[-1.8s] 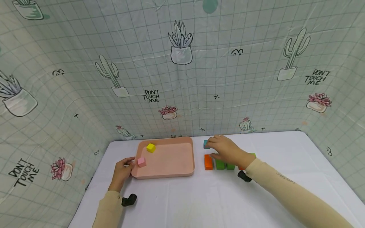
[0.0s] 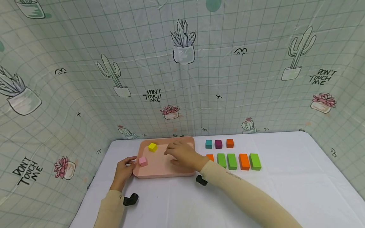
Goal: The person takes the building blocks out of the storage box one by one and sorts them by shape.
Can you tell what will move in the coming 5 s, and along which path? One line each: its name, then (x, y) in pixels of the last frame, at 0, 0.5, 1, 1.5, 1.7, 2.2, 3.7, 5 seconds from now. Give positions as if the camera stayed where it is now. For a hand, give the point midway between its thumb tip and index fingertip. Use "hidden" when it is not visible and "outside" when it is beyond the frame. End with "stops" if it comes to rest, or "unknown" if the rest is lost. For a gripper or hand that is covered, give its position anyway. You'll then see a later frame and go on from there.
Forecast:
small pink cube: (143, 161) (143, 161) (143, 161) (143, 161) (143, 161) (143, 161) (141, 163) (166, 159)
right hand: (170, 158) (163, 160) (157, 157) (152, 158) (150, 158) (147, 160) (145, 163) (167, 158)

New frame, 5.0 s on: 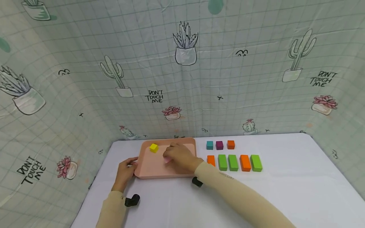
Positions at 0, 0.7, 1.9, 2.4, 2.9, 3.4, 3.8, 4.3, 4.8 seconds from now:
small pink cube: (167, 159) (193, 153) (242, 145) (247, 144) (246, 145) (243, 144) stops
right hand: (168, 158) (194, 153) (243, 146) (247, 145) (246, 144) (243, 144) (241, 144) (242, 143) (237, 142)

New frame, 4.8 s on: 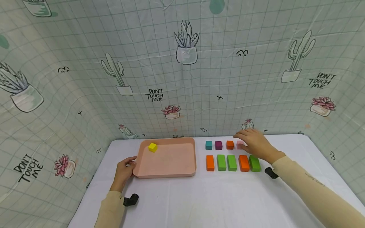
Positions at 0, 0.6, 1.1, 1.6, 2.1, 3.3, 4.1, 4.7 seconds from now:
right hand: (236, 142) (216, 146) (197, 150) (183, 148) (173, 146) (160, 146) (157, 148) (156, 149)

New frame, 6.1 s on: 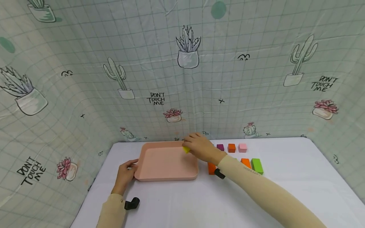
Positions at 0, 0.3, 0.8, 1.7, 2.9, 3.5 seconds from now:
small yellow cube: (186, 149) (199, 149) (229, 146) (256, 148) stops
right hand: (187, 149) (200, 149) (228, 147) (255, 148) (252, 148) (263, 152)

